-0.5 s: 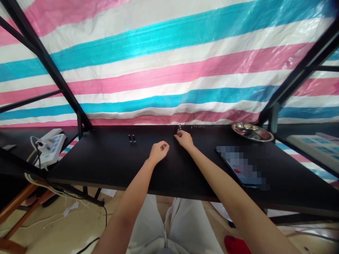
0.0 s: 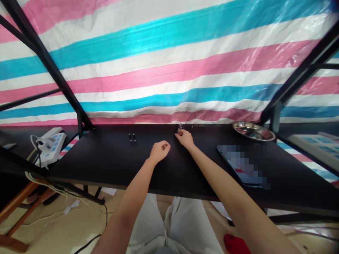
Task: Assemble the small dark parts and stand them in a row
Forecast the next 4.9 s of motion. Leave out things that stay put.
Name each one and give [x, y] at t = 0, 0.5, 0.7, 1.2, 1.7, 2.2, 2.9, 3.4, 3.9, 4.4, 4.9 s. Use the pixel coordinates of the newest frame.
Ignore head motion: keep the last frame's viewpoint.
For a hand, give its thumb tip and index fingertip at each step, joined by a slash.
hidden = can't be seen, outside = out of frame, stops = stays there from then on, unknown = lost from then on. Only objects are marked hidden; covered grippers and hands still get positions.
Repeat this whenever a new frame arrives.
small dark cylindrical part: [135, 138] [135, 138] [135, 138] [135, 138] [135, 138] [134, 138] [142, 136] [163, 140] [170, 140] stops
left hand: [169, 146]/[170, 149] [170, 147]/[170, 149] [169, 147]/[170, 149] [169, 146]/[169, 148] [160, 139]/[161, 137] [146, 139]/[131, 134] [147, 135]/[142, 134] [158, 136]/[159, 137] [166, 140]/[167, 140] [164, 139]/[165, 139] [164, 138]/[164, 140]
right hand: [176, 135]/[177, 135] [180, 137]/[180, 135] [180, 136]/[180, 136] [179, 136]/[180, 136] [181, 137]/[182, 136] [178, 141]/[176, 139] [177, 141]/[175, 141] [175, 140]/[173, 140] [175, 139]/[175, 145] [175, 140]/[173, 141] [173, 141]/[169, 137]

